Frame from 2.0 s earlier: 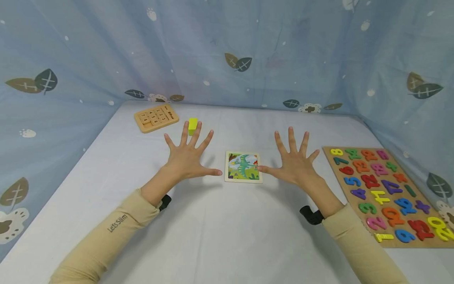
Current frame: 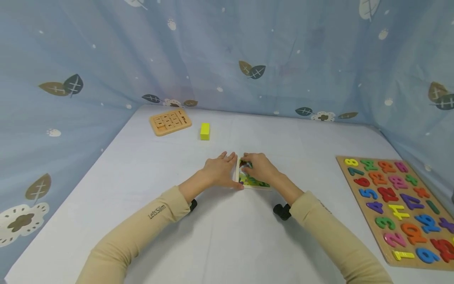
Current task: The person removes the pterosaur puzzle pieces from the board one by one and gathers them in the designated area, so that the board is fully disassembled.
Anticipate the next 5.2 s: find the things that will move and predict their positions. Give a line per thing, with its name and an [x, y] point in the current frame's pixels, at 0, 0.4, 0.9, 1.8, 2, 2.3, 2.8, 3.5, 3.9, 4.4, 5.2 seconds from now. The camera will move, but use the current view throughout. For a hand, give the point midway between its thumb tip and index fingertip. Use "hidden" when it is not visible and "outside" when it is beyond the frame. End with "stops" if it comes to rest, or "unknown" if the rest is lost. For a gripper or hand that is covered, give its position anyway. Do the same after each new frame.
brown and green corner puzzle piece: [243, 163] [244, 162] [244, 162] [246, 160] [246, 161] [248, 158] [246, 159] [261, 158] [272, 159] [282, 162] [280, 165]
right hand: [240, 164] [239, 164] [239, 165] [241, 164] [242, 165] [242, 165] [242, 164] [255, 162] [267, 164] [277, 166] [276, 168]

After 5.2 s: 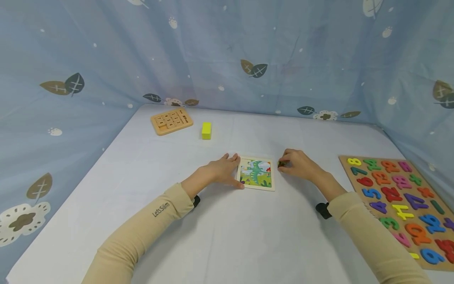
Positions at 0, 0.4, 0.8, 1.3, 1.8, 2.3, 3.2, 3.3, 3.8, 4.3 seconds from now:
right hand: [279, 167] [279, 167] [275, 162] [262, 161] [252, 164] [251, 165] [252, 165] [251, 165] [251, 161] [254, 159]

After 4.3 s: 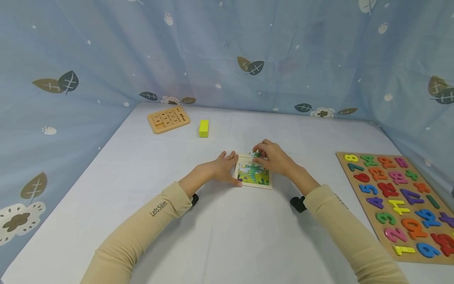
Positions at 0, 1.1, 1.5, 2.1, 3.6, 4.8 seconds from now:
pale blue puzzle piece with teal wing tip: [257, 155] [285, 157] [293, 161] [296, 164] [292, 164] [292, 164]
right hand: [251, 157] [283, 159] [291, 162] [294, 167] [283, 162] [259, 167]

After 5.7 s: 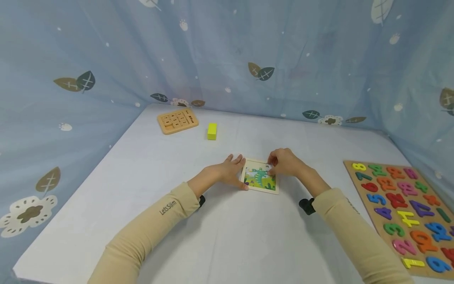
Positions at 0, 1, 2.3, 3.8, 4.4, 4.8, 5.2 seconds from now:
pale corner puzzle piece with red spot: [271, 166] [273, 166] [314, 171] [319, 175] hidden hidden hidden
right hand: [267, 170] [267, 168] [310, 176] [318, 176] [294, 167] [283, 168] [274, 169]

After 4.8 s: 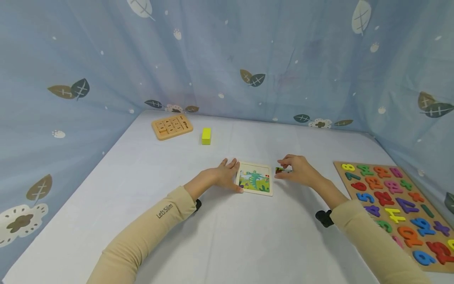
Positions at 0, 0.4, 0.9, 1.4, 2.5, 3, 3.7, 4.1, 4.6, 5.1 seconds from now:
pale blue and green edge puzzle piece: [244, 177] [244, 177] [244, 177] [244, 175] [246, 173] [247, 173] [252, 172] [257, 175] [278, 179] [284, 182]
right hand: [276, 169] [267, 171] [254, 172] [244, 174] [242, 177] [241, 177] [245, 173] [251, 178] [270, 184] [278, 188]

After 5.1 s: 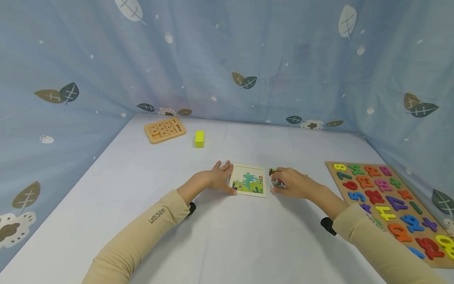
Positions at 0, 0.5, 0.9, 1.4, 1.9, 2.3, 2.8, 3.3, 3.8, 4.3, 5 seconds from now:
right hand: [271, 189] [270, 191] [269, 190] [269, 189] [270, 189] [266, 189] [249, 181] [244, 182] stops

